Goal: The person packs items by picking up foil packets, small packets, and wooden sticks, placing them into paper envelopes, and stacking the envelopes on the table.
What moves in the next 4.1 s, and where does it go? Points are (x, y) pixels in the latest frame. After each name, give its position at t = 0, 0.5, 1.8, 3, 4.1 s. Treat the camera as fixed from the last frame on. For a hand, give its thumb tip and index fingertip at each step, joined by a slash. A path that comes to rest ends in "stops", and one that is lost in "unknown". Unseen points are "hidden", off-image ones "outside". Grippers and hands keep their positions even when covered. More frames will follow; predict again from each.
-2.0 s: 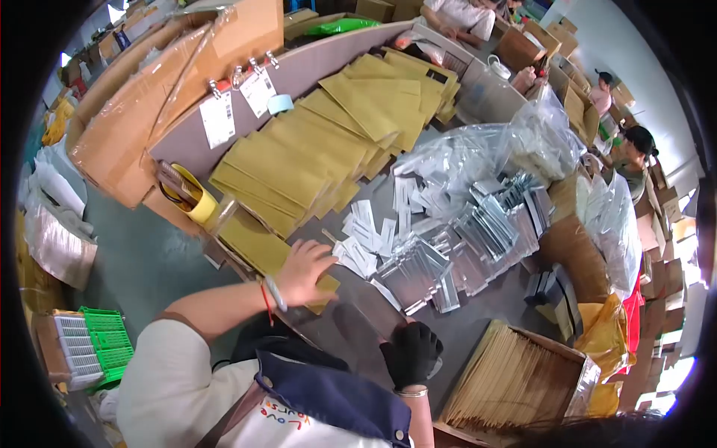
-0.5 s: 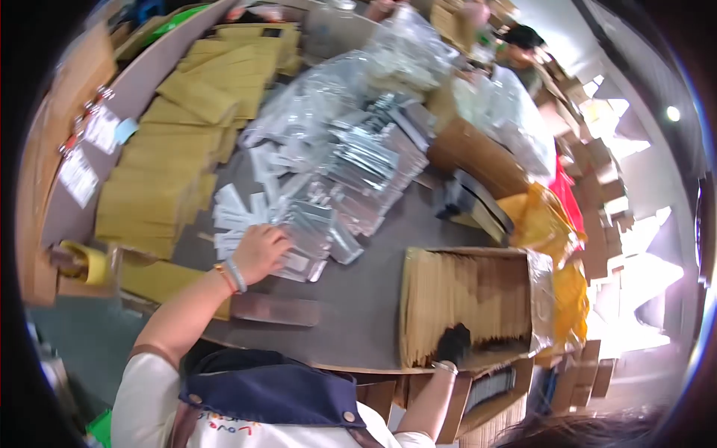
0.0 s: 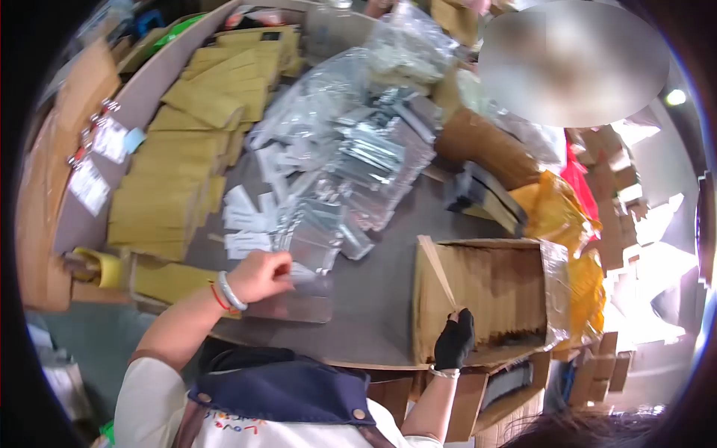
flat shiny guide strip: (269, 306) (269, 306) (300, 304) (259, 302) (259, 302)
kraft paper envelope: (183, 287) (193, 289) (146, 203) stops
kraft paper envelope: hidden hidden (181, 284) (185, 285) (204, 287)
wooden sticks: (439, 276) (275, 301) hidden hidden hidden
silver foil packet: (305, 282) (281, 308) hidden hidden hidden
left hand: (286, 288)/(282, 274) (253, 328)/(253, 288) (247, 301)/(220, 262) (290, 258)/(295, 242) (264, 316)/(275, 288)
right hand: (452, 314)/(450, 314) (316, 311)/(311, 301) (306, 321)/(314, 292) (467, 320)/(475, 319) (275, 310)/(281, 290)

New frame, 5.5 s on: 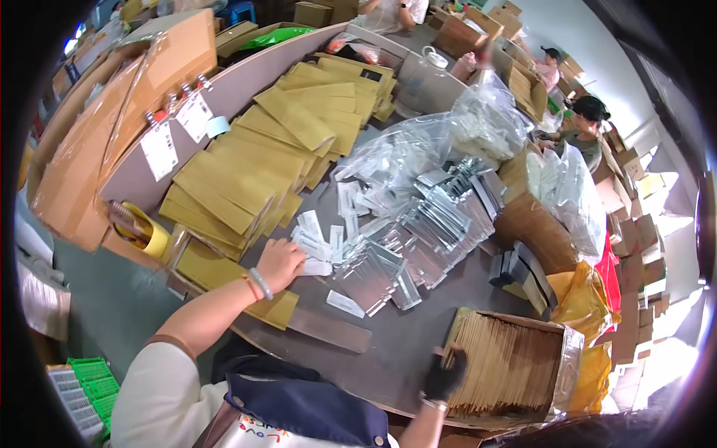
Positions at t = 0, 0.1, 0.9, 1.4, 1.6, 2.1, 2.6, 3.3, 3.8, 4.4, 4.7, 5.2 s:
flat shiny guide strip: (314, 325) (314, 325) (314, 325) (314, 325) (314, 325) (358, 335) (333, 334) (337, 337) (302, 325) (327, 327) stops
kraft paper envelope: (233, 282) (233, 282) (233, 282) (249, 292) (256, 293) (227, 183) stops
wooden sticks: hidden hidden (421, 328) (340, 326) hidden hidden hidden hidden hidden hidden hidden hidden
small white packet: (315, 268) (318, 281) (328, 331) (312, 328) hidden hidden hidden hidden hidden hidden hidden hidden
small white packet: (345, 304) (345, 304) (345, 304) (345, 304) (345, 304) (345, 304) (345, 304) (345, 304) (345, 304) (346, 311) (359, 293) (358, 291)
left hand: (299, 271)/(298, 266) (305, 282)/(304, 276) (311, 334)/(317, 316) (297, 340)/(316, 309) (306, 335)/(330, 313) (270, 258)/(277, 239) (294, 317)/(280, 274) (292, 319)/(281, 275) (296, 319)/(291, 279) (336, 307)/(338, 300) (348, 296)/(359, 288) (349, 291)/(357, 276)
right hand: (435, 356)/(449, 349) (469, 375)/(482, 373) (438, 367)/(444, 358) (368, 339)/(369, 333) (326, 333)/(336, 320) (353, 346)/(375, 326) (321, 349)/(338, 326) (349, 362)/(363, 333) (312, 345)/(329, 315) (479, 384)/(483, 387) stops

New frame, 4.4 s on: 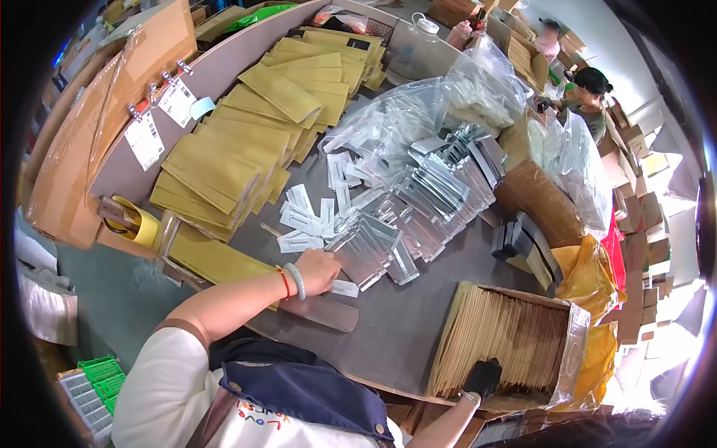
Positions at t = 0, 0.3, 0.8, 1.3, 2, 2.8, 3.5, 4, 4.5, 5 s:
flat shiny guide strip: (305, 307) (305, 307) (305, 307) (305, 307) (305, 307) (348, 308) (302, 301) (312, 307) stops
kraft paper envelope: (224, 263) (224, 263) (224, 263) (224, 265) (244, 274) (211, 159) stops
wooden sticks: hidden hidden hidden (332, 315) (325, 297) hidden hidden hidden hidden hidden
wooden sticks: hidden hidden hidden hidden hidden hidden hidden hidden (523, 332) (377, 292)
small white packet: (339, 288) (351, 269) (350, 266) (320, 311) (316, 305) hidden hidden hidden hidden hidden
small white packet: hidden hidden hidden hidden hidden hidden hidden (329, 255) (355, 273) (334, 309)
silver foil packet: hidden (356, 272) (357, 273) (328, 313) (324, 308) hidden hidden hidden hidden hidden
silver foil packet: hidden hidden hidden hidden hidden hidden hidden (358, 277) (363, 281) (340, 313)
left hand: (330, 284)/(331, 276) (341, 272)/(351, 263) (341, 267)/(349, 250) (286, 315)/(294, 282) (300, 318)/(312, 282) (263, 249)/(264, 216) (297, 253)/(297, 223) (321, 257)/(320, 252) (345, 273)/(355, 263) (322, 308)/(328, 293)
right hand: (482, 363)/(486, 366) (484, 363)/(488, 363) (482, 367)/(489, 366) (373, 334)/(368, 322) (349, 309)/(352, 305) (342, 321)/(364, 301) (318, 313)/(334, 286) (482, 367)/(495, 364) (496, 367)/(499, 365) (409, 325)/(410, 315)

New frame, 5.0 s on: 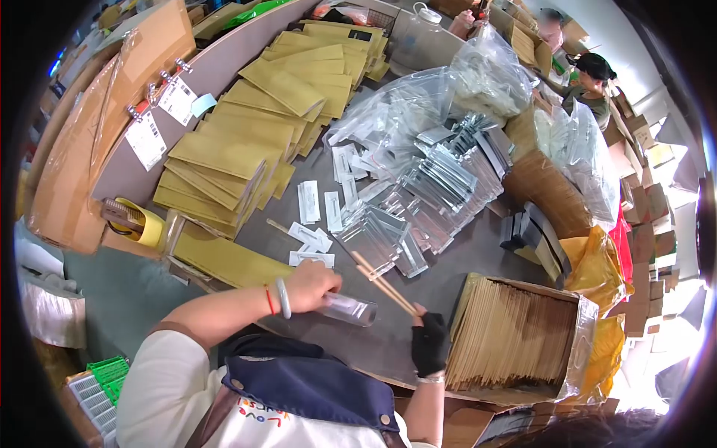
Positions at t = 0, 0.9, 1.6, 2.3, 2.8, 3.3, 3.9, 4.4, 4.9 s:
flat shiny guide strip: (325, 305) (325, 302) (341, 307) (317, 301) (317, 301) (317, 301) (317, 301) (350, 294) (337, 311)
kraft paper envelope: (235, 261) (251, 272) (220, 152) (220, 152) (220, 152) (220, 152) (220, 152) hidden hidden
kraft paper envelope: hidden hidden (229, 260) (228, 261) (228, 261) (230, 261) (255, 273) (224, 139) (224, 139)
small white packet: hidden (311, 259) (311, 259) (333, 260) (365, 260) (315, 299) hidden hidden hidden
silver foil packet: hidden hidden hidden hidden (373, 262) (328, 305) hidden hidden hidden
left hand: (330, 303)/(336, 287) (303, 306)/(319, 294) (293, 294)/(275, 248) (323, 261)/(321, 254) (350, 264)/(362, 252) (294, 308)/(303, 278) (309, 315)/(325, 283) (261, 210)/(270, 201) (292, 293)/(275, 247)
right hand: (419, 318)/(419, 309) (325, 314)/(342, 284) (347, 327)/(366, 300) (478, 341)/(489, 338) (492, 357)/(498, 359) (404, 331)/(401, 316) (334, 307)/(337, 291) (359, 313)/(382, 291) (338, 329)/(355, 303)

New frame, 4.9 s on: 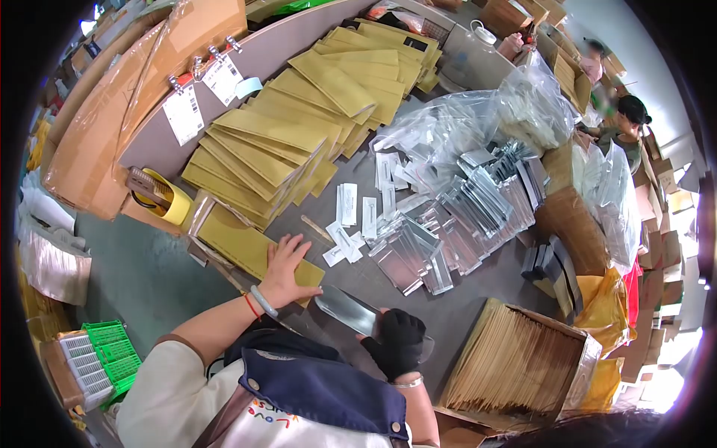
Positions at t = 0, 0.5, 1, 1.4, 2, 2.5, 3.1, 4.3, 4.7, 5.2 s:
flat shiny guide strip: (372, 323) (383, 318) (348, 308) (348, 308) (348, 308) (348, 308) (387, 308) (347, 306) stops
kraft paper envelope: (258, 251) (258, 251) (259, 254) (259, 254) (259, 254) (274, 264) (260, 201) (282, 119) stops
wooden sticks: hidden hidden hidden hidden (467, 309) (366, 305) hidden hidden hidden hidden
small white packet: (344, 242) (344, 242) (348, 248) (388, 266) (355, 308) (346, 298) hidden hidden hidden hidden
small white packet: (344, 249) (344, 249) (344, 249) (344, 249) (344, 249) (344, 249) (344, 249) (354, 256) (401, 269) (361, 313)
silver foil packet: hidden hidden (399, 273) (403, 275) (369, 317) (356, 308) hidden hidden hidden hidden
silver foil packet: hidden hidden hidden hidden hidden hidden hidden hidden (407, 267) (366, 315)
left hand: (318, 294)/(307, 245) (318, 295)/(308, 247) (340, 257)/(345, 238) (378, 273)/(382, 264) (342, 316)/(352, 295) (326, 316)/(346, 285) (315, 259)/(326, 255) (341, 263)/(337, 258) (385, 269)/(402, 255) (343, 313)/(354, 301)
right hand: (359, 336)/(380, 313) (371, 332)/(393, 309) (393, 319)/(419, 300) (494, 380)/(502, 380) (473, 362)/(478, 354) (393, 321)/(393, 314) (368, 327)/(390, 306) (489, 366)/(500, 364) (490, 383)/(495, 381) (492, 380)/(497, 381)

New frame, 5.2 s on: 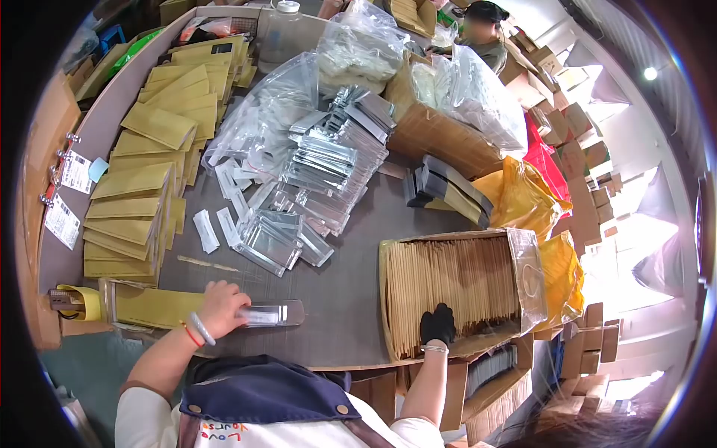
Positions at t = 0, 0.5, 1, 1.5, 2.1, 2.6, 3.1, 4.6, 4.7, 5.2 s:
flat shiny guide strip: (249, 315) (249, 315) (249, 315) (273, 310) (279, 315) (245, 316) stops
kraft paper envelope: (168, 308) (165, 309) (186, 312) (155, 289) (136, 173) stops
wooden sticks: hidden (327, 288) (266, 308) hidden hidden hidden hidden hidden hidden hidden
small white packet: (206, 231) (206, 231) (206, 231) (206, 231) (206, 231) (207, 228) (214, 246) (277, 268) (277, 269) (276, 288)
silver foil packet: hidden hidden hidden hidden hidden hidden hidden (277, 264) (277, 266) (275, 291)
left hand: (246, 323)/(247, 308) (218, 335)/(216, 304) (238, 336)/(239, 300) (200, 307)/(206, 303) (218, 315)/(189, 279) (216, 246)/(201, 222) (210, 261)/(208, 240) (269, 276)/(274, 253) (270, 280)/(273, 257) (271, 301)/(269, 286)
right hand: (430, 314)/(437, 312) (371, 313)/(369, 306) (290, 310)/(292, 303) (273, 329)/(278, 299) (273, 332)/(278, 302) (296, 301)/(303, 284) (433, 298)/(436, 299) (422, 318)/(425, 317) (424, 316)/(427, 315) (431, 317)/(434, 314)

